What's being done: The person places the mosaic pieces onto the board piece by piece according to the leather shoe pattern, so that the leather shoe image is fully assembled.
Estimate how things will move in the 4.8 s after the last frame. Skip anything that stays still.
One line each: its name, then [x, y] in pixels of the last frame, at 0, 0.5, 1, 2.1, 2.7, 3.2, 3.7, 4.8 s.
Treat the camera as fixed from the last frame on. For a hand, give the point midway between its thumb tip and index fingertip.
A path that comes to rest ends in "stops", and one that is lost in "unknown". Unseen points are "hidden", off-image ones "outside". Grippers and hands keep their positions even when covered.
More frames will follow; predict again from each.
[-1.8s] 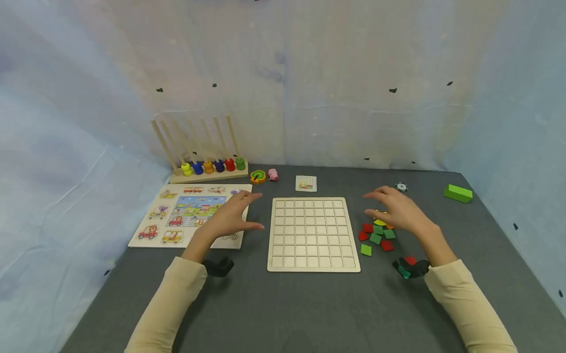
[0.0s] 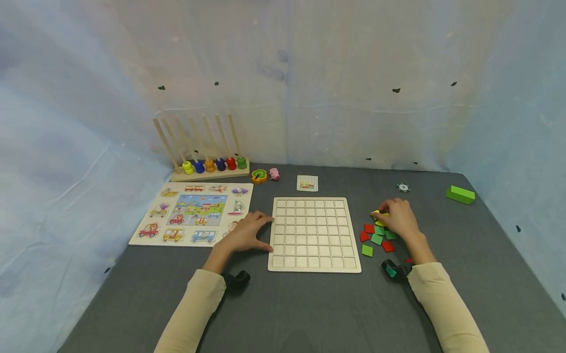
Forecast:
yellow triangle tile: [377, 213] [362, 211] [317, 219] [289, 230] stops
yellow triangle tile: [379, 224] [379, 224] [379, 224] [379, 224] [379, 224] [380, 223] [381, 222] [329, 220]
right hand: [375, 214] [358, 211] [314, 218] [285, 228] [312, 217] [357, 219] [378, 222] [326, 222]

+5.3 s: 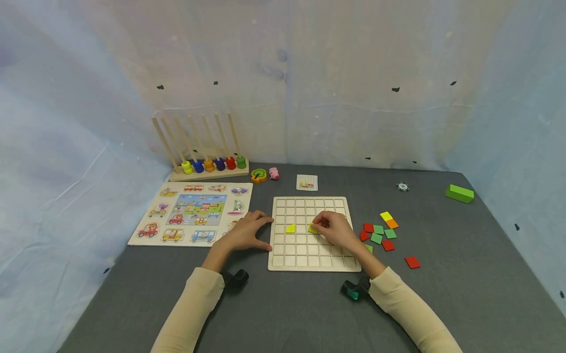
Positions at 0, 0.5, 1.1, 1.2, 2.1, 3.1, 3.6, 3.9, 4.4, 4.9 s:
yellow square tile: [386, 216] [386, 216] [386, 216] [386, 216] [387, 214] [382, 214] [363, 211] [355, 212] [360, 213] [361, 214]
right hand: [309, 227] [307, 229] [330, 216] [337, 213] [373, 211] [379, 214] [358, 212] [351, 212] [358, 212] [383, 214]

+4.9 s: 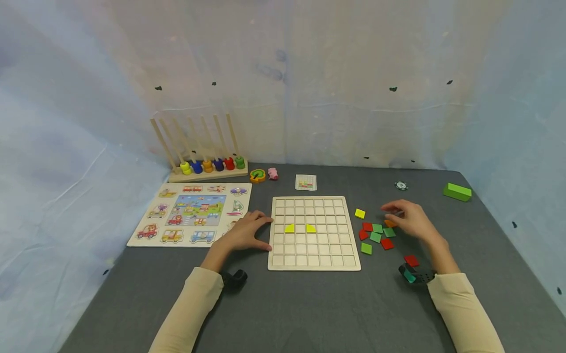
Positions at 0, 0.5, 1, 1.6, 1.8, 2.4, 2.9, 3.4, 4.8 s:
orange square tile: [389, 223] [389, 222] [374, 216] [322, 221] [307, 227] [289, 239] stops
right hand: [382, 213] [385, 220] [369, 216] [316, 223] [301, 229] [286, 244] [286, 242] [297, 231] [357, 212]

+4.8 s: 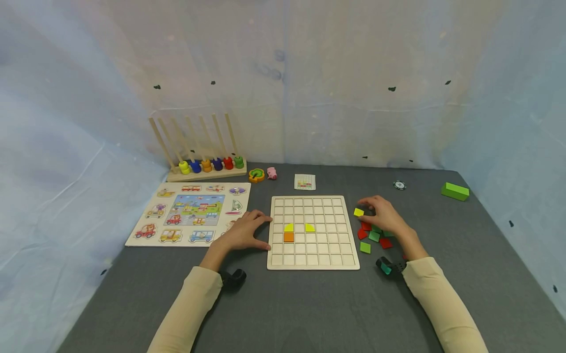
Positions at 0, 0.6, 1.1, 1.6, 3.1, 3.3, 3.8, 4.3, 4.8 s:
yellow square tile: [358, 212] [346, 211] [314, 226] [300, 238] stops
right hand: [356, 211] [342, 214] [310, 227] [297, 240] [349, 213] [355, 214] [369, 222] [373, 228] [372, 228]

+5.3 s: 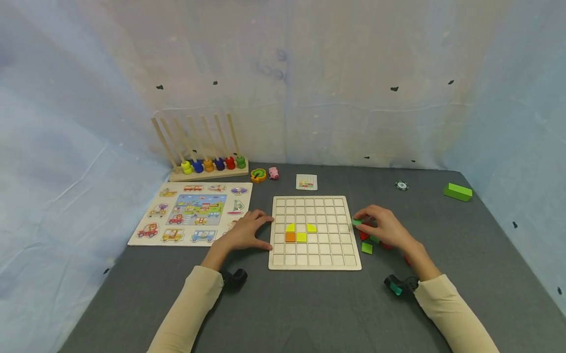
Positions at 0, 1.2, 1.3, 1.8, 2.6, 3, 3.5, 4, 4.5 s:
green square tile: [356, 223] [291, 249] stops
red square tile: [367, 226] [367, 226] [367, 226] [367, 226] [367, 226] [367, 226] [367, 226] [366, 225] [351, 219]
right hand: [354, 225] [290, 256] [290, 256] [286, 254] [320, 232] [351, 226] [362, 228] [362, 225] [347, 221]

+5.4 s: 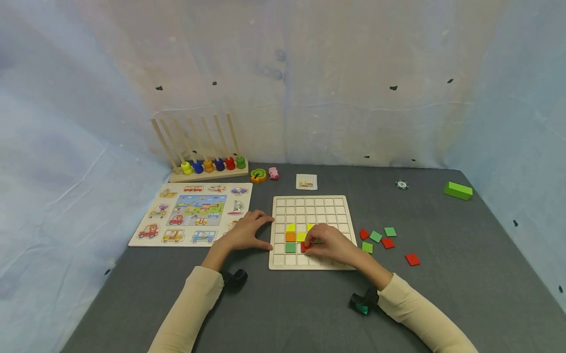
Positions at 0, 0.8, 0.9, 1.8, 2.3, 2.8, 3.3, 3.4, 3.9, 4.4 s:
red square tile: [387, 242] [387, 242] [387, 242] [387, 242] [387, 242] [387, 242] [388, 243] [389, 243] [365, 229] [331, 234]
right hand: [303, 252] [299, 254] [298, 254] [356, 225] [381, 231] [384, 242] [385, 245] [385, 244] [361, 232] [327, 237]

